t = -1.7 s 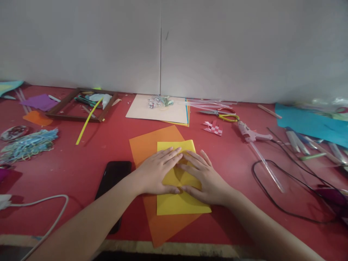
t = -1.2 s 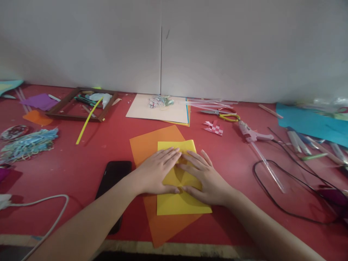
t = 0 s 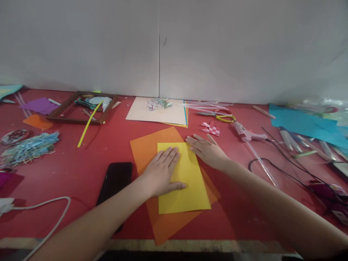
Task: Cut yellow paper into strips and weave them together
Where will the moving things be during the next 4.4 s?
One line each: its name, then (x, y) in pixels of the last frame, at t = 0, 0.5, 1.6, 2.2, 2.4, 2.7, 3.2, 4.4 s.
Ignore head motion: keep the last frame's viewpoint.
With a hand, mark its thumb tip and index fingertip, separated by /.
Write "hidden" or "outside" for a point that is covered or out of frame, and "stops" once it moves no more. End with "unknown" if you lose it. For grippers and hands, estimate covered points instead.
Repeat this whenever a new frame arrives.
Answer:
yellow paper sheet: (181, 176) (181, 177) (181, 176) (181, 177) (181, 177) (181, 176) (181, 178) (190, 177)
right hand: (192, 148)/(184, 141) (197, 171)/(196, 145) (194, 154)/(192, 144) (199, 174)/(194, 149) (203, 188)/(196, 160) (206, 178)/(201, 154) (185, 149)/(186, 146) unknown

